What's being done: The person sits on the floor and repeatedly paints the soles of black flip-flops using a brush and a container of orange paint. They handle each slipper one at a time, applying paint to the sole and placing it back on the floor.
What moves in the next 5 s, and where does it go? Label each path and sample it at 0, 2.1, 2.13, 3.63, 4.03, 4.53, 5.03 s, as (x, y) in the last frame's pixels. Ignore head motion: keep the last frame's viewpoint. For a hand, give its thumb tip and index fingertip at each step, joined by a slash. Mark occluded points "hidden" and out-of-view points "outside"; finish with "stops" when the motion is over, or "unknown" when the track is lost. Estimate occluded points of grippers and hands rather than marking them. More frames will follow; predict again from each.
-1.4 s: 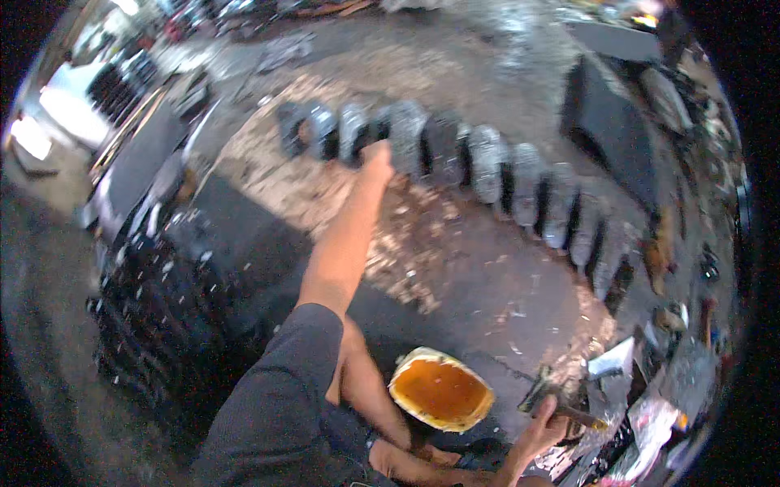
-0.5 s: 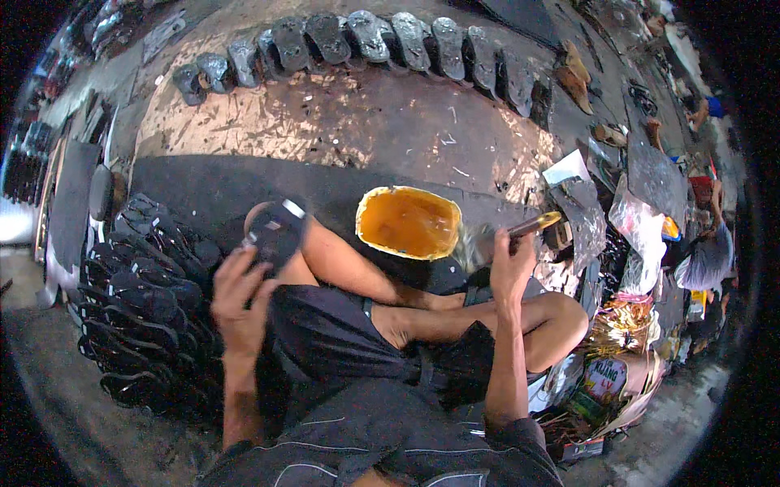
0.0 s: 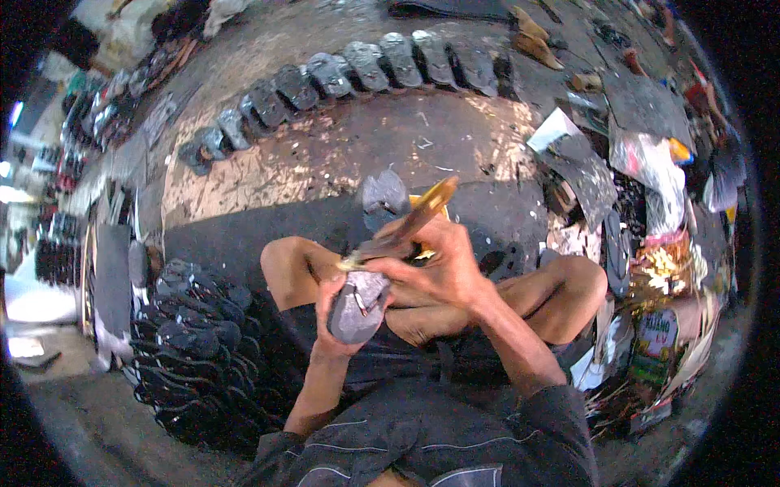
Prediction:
wooden-handled paint brush: (396, 231) (534, 188) (534, 182) (450, 257) (506, 203) (434, 188) (501, 158)
black flip-flop: (369, 262) (196, 95) (185, 99) (236, 120) stops
black flip-flop: hidden hidden hidden (196, 293) (221, 266) (326, 249) (367, 249)
left hand: (329, 277)/(366, 264) (189, 110)/(196, 98) (184, 118)/(190, 108) (211, 297)/(197, 300) (239, 288)/(234, 285) (314, 292)/(337, 271) (310, 278)/(364, 271)
right hand: (387, 252)/(401, 233) (480, 204)/(494, 190) (485, 195)/(500, 184) (461, 240)/(462, 242) (520, 195)/(508, 199) (414, 213)/(430, 205) (426, 185)/(448, 169)

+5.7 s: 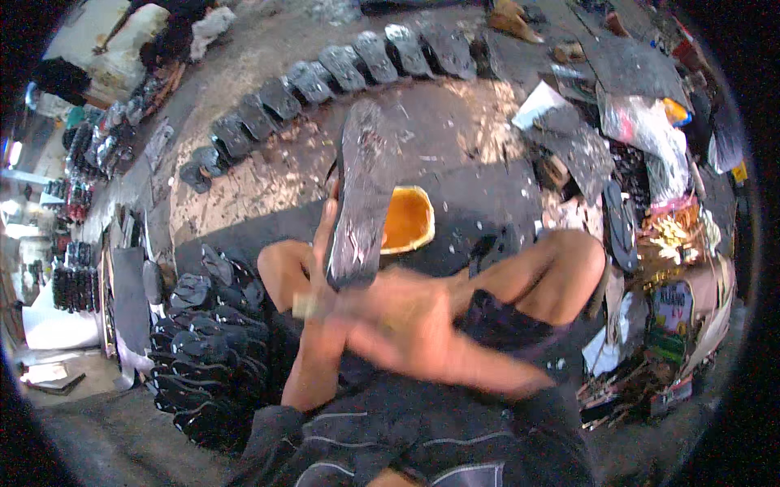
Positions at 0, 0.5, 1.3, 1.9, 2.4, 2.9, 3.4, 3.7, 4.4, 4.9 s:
wooden-handled paint brush: (353, 314) (428, 257) (611, 132) (596, 177) (455, 182) (478, 192) (469, 145) (380, 185) (374, 323) (437, 253)
black flip-flop: (361, 195) (360, 177) (406, 118) (477, 49) (467, 47) stops
black flip-flop: (229, 274) (229, 274) (229, 274) (224, 275) (221, 276) (223, 257) (292, 242) (347, 252) (349, 209) (360, 189)
left hand: (323, 212)/(348, 185) (322, 225)/(352, 199) (366, 142)/(393, 125) (460, 66)/(463, 65) (222, 266)/(208, 277) (245, 291)/(214, 289) (295, 276)/(304, 257) (326, 274)/(359, 264) (324, 240)/(345, 206) (326, 222)/(347, 190)
right hand: (362, 271)/(365, 247) (389, 263)/(404, 247) (577, 122)/(585, 121) (581, 164)/(584, 174) (457, 196)/(470, 183) (459, 192)/(465, 185) (444, 164)/(459, 148) (356, 214)/(366, 192) (370, 308)/(368, 287) (402, 255)/(418, 248)

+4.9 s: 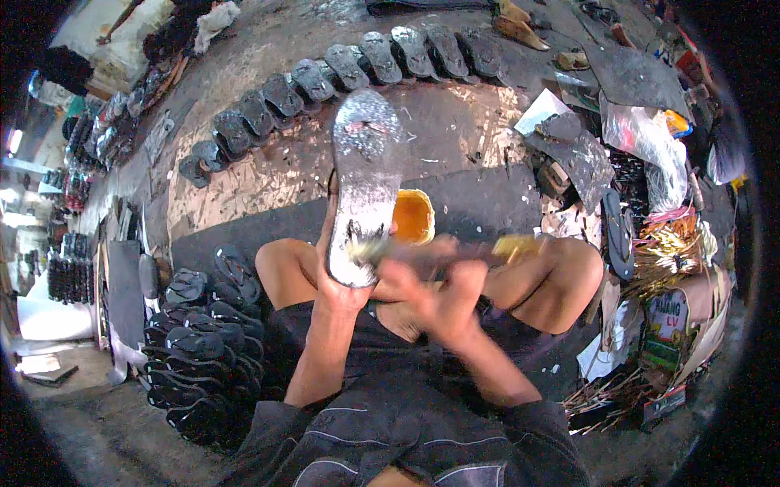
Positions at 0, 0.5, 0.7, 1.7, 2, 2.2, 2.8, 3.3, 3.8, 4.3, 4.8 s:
wooden-handled paint brush: (439, 253) (371, 297) (497, 146) (432, 201) (448, 237) (483, 188) (399, 222) (400, 233) (404, 287) (482, 116) (448, 139)
black flip-flop: (364, 186) (258, 181) (158, 140) (205, 155) stops
black flip-flop: (238, 275) (238, 275) (238, 275) (213, 270) (274, 261) (260, 263) (341, 243) (364, 226) (346, 202) (337, 238) (192, 176)
left hand: (328, 218)/(350, 187) (265, 200)/(268, 181) (159, 156)/(166, 147) (245, 291)/(218, 285) (294, 306)/(280, 279) (289, 285)/(278, 261) (301, 273)/(337, 260) (323, 250)/(349, 232) (311, 232)/(337, 207) (328, 269)/(335, 227) (191, 180)/(192, 174)
right hand: (404, 253)/(419, 247) (399, 219)/(407, 204) (452, 166)/(464, 154) (429, 204)/(435, 201) (445, 233)/(458, 235) (488, 182)/(483, 181) (379, 221)/(390, 207) (376, 260)/(376, 247) (366, 274)/(379, 260) (447, 133)/(460, 136) (428, 144)/(441, 139)

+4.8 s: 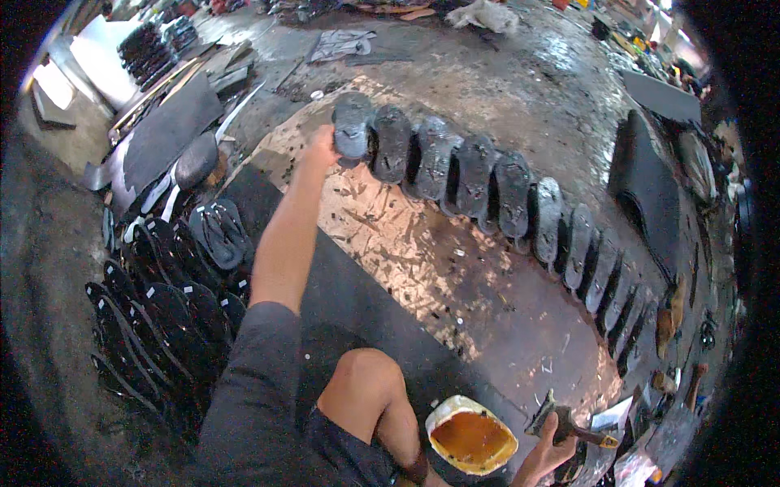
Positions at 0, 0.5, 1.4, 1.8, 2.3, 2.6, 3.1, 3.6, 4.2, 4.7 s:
wooden-handled paint brush: (570, 427) (557, 479) outside outside outside outside outside (556, 482) (495, 450) (473, 475)
black flip-flop: (219, 234) (228, 222) (412, 474) outside outside outside outside (324, 212) (344, 229) (344, 229)
black flip-flop: hidden hidden hidden hidden hidden hidden hidden hidden (207, 184) (353, 379)
left hand: (346, 126)/(352, 122) (241, 215)/(221, 210) (358, 439)/(384, 427) (389, 465)/(427, 467) (415, 483)/(449, 468) (448, 470)/(480, 445) (456, 480)/(499, 465) (311, 200)/(317, 194) (217, 180)/(205, 187) (340, 425)/(357, 412)
right hand: (561, 417)/(566, 415) (535, 450)/(545, 447) outside/(553, 484) outside outside outside outside (531, 467)/(541, 463) (485, 450)/(497, 445) (485, 475)/(488, 472)

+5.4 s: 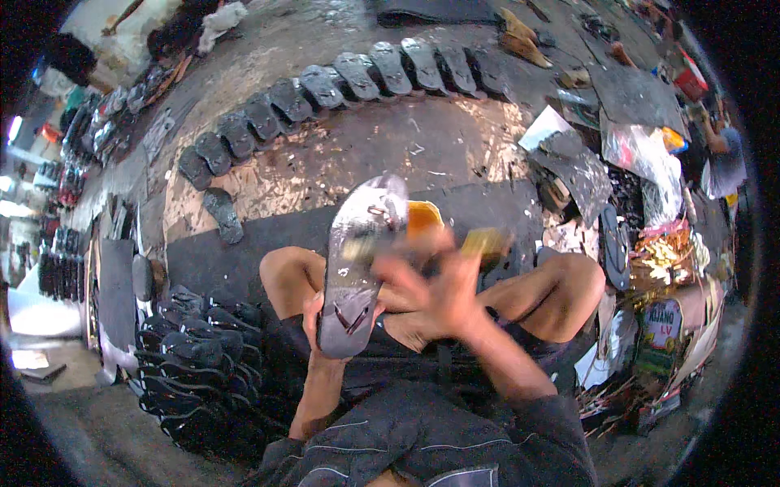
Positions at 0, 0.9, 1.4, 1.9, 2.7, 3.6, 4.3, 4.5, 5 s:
wooden-handled paint brush: (420, 248) (458, 238) (365, 357) (388, 327) (439, 208) (467, 205) (390, 279) (475, 203) (438, 236)
black flip-flop: (360, 268) (370, 222) (372, 225) (314, 201) (244, 198) stops
black flip-flop: hidden hidden hidden hidden (156, 352) (292, 281) (363, 261) (362, 266) (380, 244)
left hand: (312, 297)/(352, 282) (322, 254)/(353, 236) (351, 241)/(370, 217) (291, 205)/(300, 187) (172, 329)/(172, 336) (297, 315)/(294, 298) (313, 291)/(351, 285) (316, 298)/(368, 290) (337, 257)/(367, 246)
right hand: (402, 239)/(417, 230) (402, 266)/(411, 257) (381, 305)/(387, 287) (388, 315)/(396, 293) (433, 208)/(450, 201) (481, 187)/(470, 189) (375, 283)/(381, 273) (418, 216)/(442, 203) (381, 303)/(383, 279)

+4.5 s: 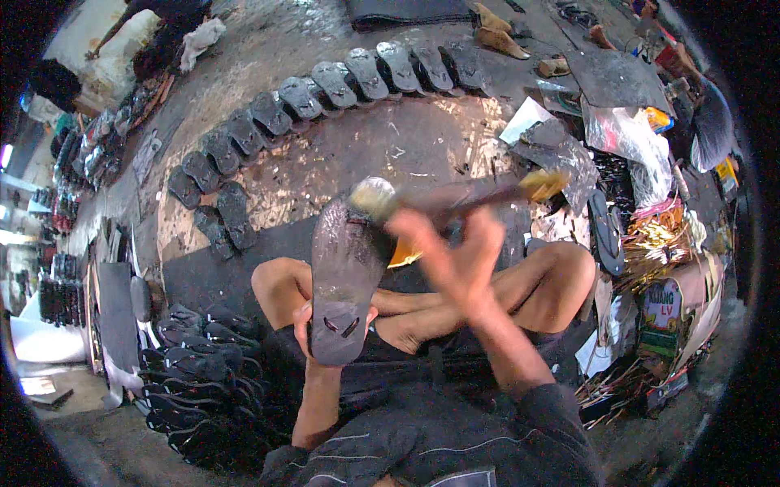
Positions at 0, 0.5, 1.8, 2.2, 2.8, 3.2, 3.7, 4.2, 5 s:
wooden-handled paint brush: (453, 198) (420, 235) (505, 178) (498, 190) (471, 207) (475, 211) (373, 301) (469, 160) (382, 272)
black flip-flop: (349, 270) (364, 248) (246, 191) (256, 195) stops
black flip-flop: hidden hidden hidden hidden (167, 276) (282, 285) (339, 264) (344, 282) (351, 227)
left hand: (306, 305)/(357, 294) (323, 263)/(352, 251) (237, 206)/(235, 200) (206, 265)/(205, 272) (192, 289)/(189, 284) (284, 308)/(286, 283) (298, 294)/(337, 279) (299, 305)/(334, 291) (315, 252)/(343, 233)
right hand: (397, 217)/(420, 202) (368, 306)/(368, 281) (468, 179)/(482, 177) (468, 196)/(483, 192) (460, 209)/(466, 208) (469, 212)/(466, 209) (366, 264)/(375, 249) (415, 181)/(440, 167) (361, 285)/(372, 268)

